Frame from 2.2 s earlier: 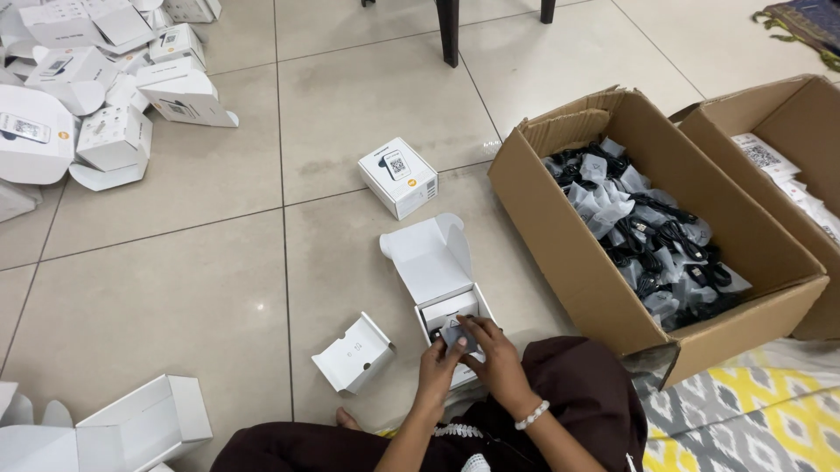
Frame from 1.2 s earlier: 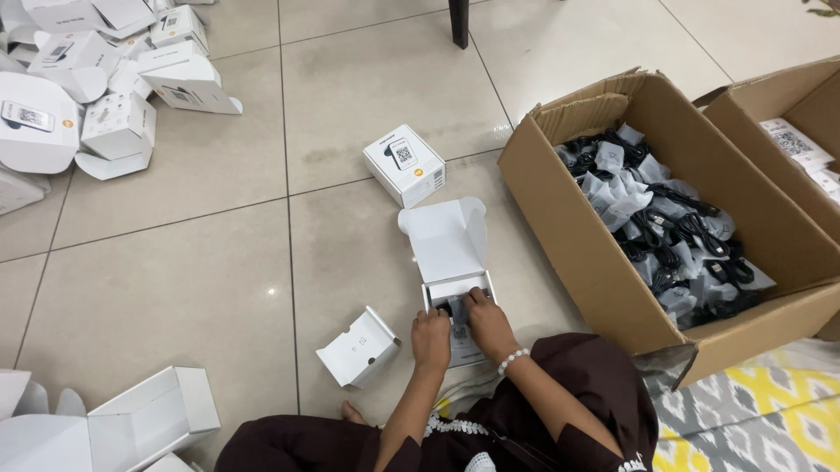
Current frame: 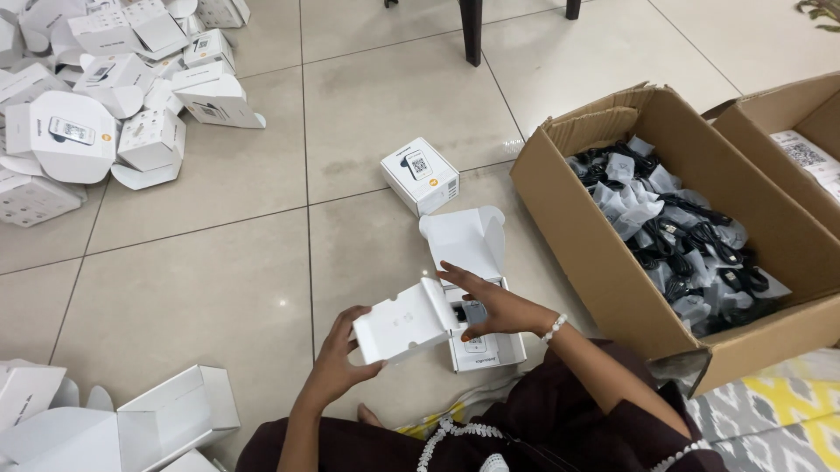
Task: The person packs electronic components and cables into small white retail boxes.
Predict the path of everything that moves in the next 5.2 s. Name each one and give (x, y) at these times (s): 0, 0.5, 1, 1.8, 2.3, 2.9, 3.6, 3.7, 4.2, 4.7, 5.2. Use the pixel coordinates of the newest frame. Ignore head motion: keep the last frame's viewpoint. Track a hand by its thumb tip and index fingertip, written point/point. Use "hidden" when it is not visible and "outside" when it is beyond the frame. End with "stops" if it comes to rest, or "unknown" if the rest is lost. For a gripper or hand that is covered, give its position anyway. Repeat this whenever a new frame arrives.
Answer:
white retail box: (478, 299) (478, 299) (478, 299) (477, 302) (482, 289) (494, 325) (480, 324) (478, 326) (483, 334) (489, 336) (480, 331)
white cardboard insert: (406, 323) (478, 316) (487, 311) (478, 319) (483, 314) hidden hidden hidden hidden hidden hidden
left hand: (386, 363)/(370, 308) (456, 349)/(451, 291) (465, 344)/(455, 281) (467, 316)/(441, 278) (458, 280)/(442, 267) (477, 320)/(447, 290) (476, 378)/(446, 318) (474, 377)/(444, 318) (448, 316)/(439, 313) (486, 378)/(442, 307) (460, 378)/(438, 301)
right hand: (463, 338)/(442, 265) (522, 338)/(505, 274) (526, 330)/(506, 276) (492, 330)/(519, 262) (515, 263)/(526, 241) (516, 321)/(511, 309) (518, 363)/(506, 307) (514, 371)/(505, 308) (508, 300)/(503, 291) (514, 306)/(509, 302) (510, 306)/(513, 309)

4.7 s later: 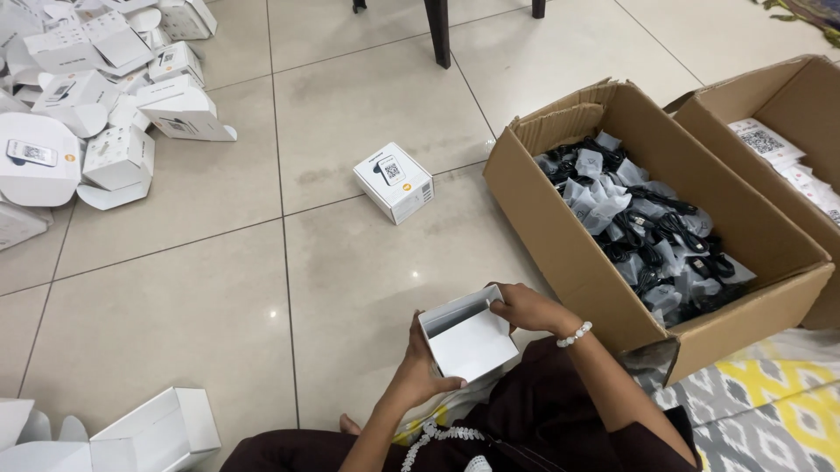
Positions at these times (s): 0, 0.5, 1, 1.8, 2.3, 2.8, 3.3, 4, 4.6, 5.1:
white retail box: (467, 336) (458, 331) (459, 332) (462, 356) (450, 345) (499, 306) (773, 427) (776, 386) stops
white retail box: (392, 182) (392, 182) (392, 182) (392, 182) (392, 182) (392, 182) (392, 182) (392, 182) (394, 179) (417, 237)
left hand: (468, 377)/(421, 309) (442, 379)/(417, 303) (426, 338)/(416, 304) (437, 357)/(424, 325) (434, 355)/(406, 330) (455, 328)/(418, 290) (738, 423)/(678, 358) (696, 373)/(701, 351) (407, 210)/(393, 184) (427, 302)/(417, 260)
right hand: (491, 304)/(487, 300) (488, 304)/(492, 306) (490, 311)/(484, 304) (507, 331)/(484, 324) (487, 355)/(494, 305) (547, 333)/(551, 307) outside/(815, 462) (772, 382)/(820, 380) (432, 212)/(439, 187) (466, 245)/(480, 238)

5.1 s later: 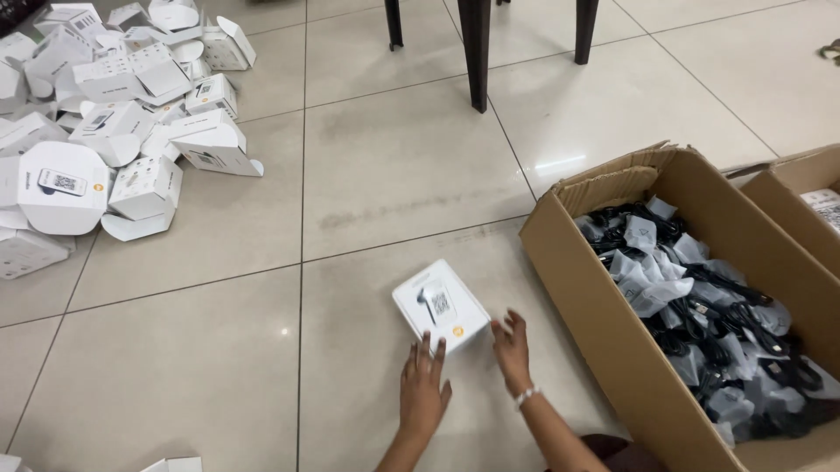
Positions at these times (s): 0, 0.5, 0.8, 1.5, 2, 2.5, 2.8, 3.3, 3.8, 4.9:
white retail box: (441, 305) (460, 406) (457, 389) (459, 404) (476, 398) (459, 375) (459, 379) (454, 380) stops
white cardboard insert: hidden hidden hidden hidden (470, 412) (470, 412) (470, 412) (477, 417) (479, 403) (375, 449)
left hand: (448, 385)/(440, 338) (448, 433)/(405, 405) (431, 427)/(386, 403) (447, 444)/(427, 422) (459, 453)/(439, 424) (446, 449)/(434, 425) (455, 423)/(422, 389) (486, 444)/(483, 383) (479, 434)/(480, 363) (461, 420)/(463, 398)
right hand: (495, 321)/(510, 311) (492, 427)/(509, 406) (498, 406)/(538, 381) (494, 427)/(532, 421) (506, 382)/(558, 334) (476, 366)/(523, 312) (492, 383)/(519, 332) (505, 437)/(523, 386) (508, 443)/(520, 387) (509, 422)/(497, 383)

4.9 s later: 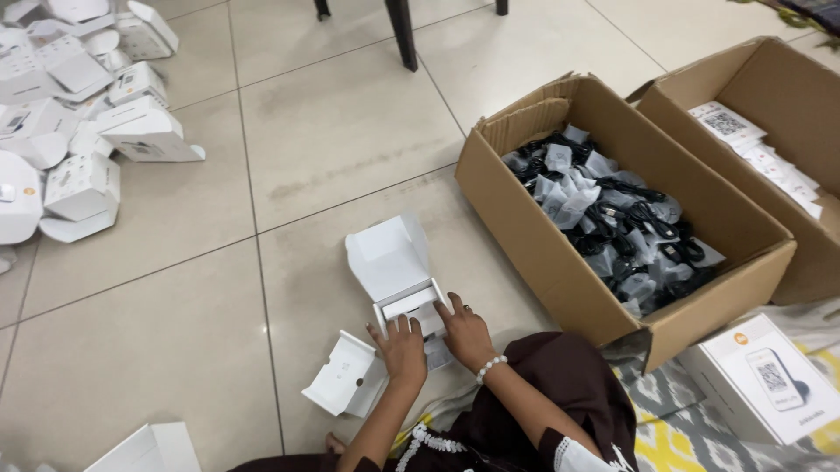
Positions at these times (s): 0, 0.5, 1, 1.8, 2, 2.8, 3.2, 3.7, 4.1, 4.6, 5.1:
coiled black cable: hidden hidden (624, 233) (412, 321) (417, 320) (404, 323) stops
plastic-wrapped power adapter: hidden hidden hidden hidden hidden hidden (600, 266) (474, 317) (421, 354) (440, 358) (422, 328)
left hand: (413, 340)/(412, 323) (588, 282)/(585, 270) (570, 291)/(576, 255) (402, 331)/(405, 331) (408, 318)/(411, 320) (589, 294)/(593, 279) (590, 300)/(594, 279) (474, 336)/(465, 306) (425, 370)/(415, 338) (435, 357)/(427, 357) (396, 341)/(396, 342)
right hand: (453, 334)/(439, 303) (614, 276)/(599, 274) (612, 244)/(617, 236) (425, 319)/(425, 319) (428, 320)/(426, 320) (614, 305)/(611, 279) (610, 289)/(611, 259) (508, 300)/(502, 263) (427, 344)/(420, 344) (434, 385)/(423, 344) (425, 343)/(420, 311)

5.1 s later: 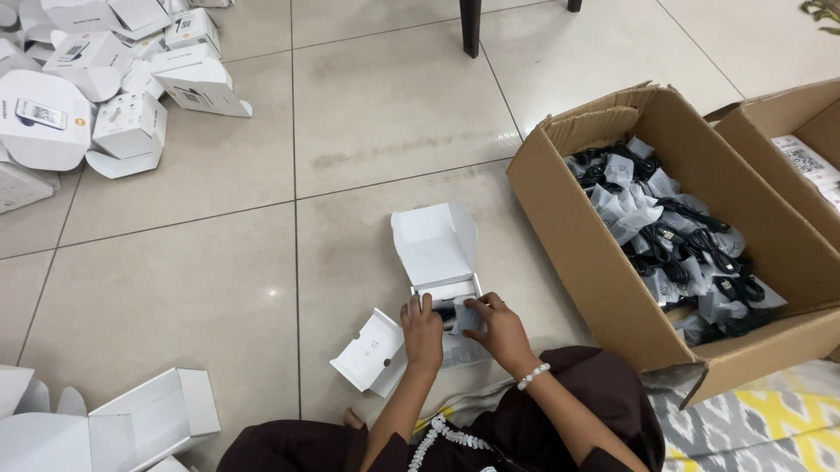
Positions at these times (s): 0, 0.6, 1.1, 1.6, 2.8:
white cardboard insert: (370, 353) (370, 353) (370, 353) (375, 345) (457, 307)
plastic-wrapped power adapter: (466, 317) (445, 314) (446, 310) (443, 300) hidden
left hand: (433, 325)/(434, 327) (425, 326)/(427, 323) (447, 335)/(428, 302) (365, 375)/(338, 321) (427, 329)/(428, 268)
right hand: (467, 333)/(467, 300) (454, 320)/(448, 299) (455, 314)/(451, 294) (437, 310)/(423, 267) (496, 323)/(488, 262)

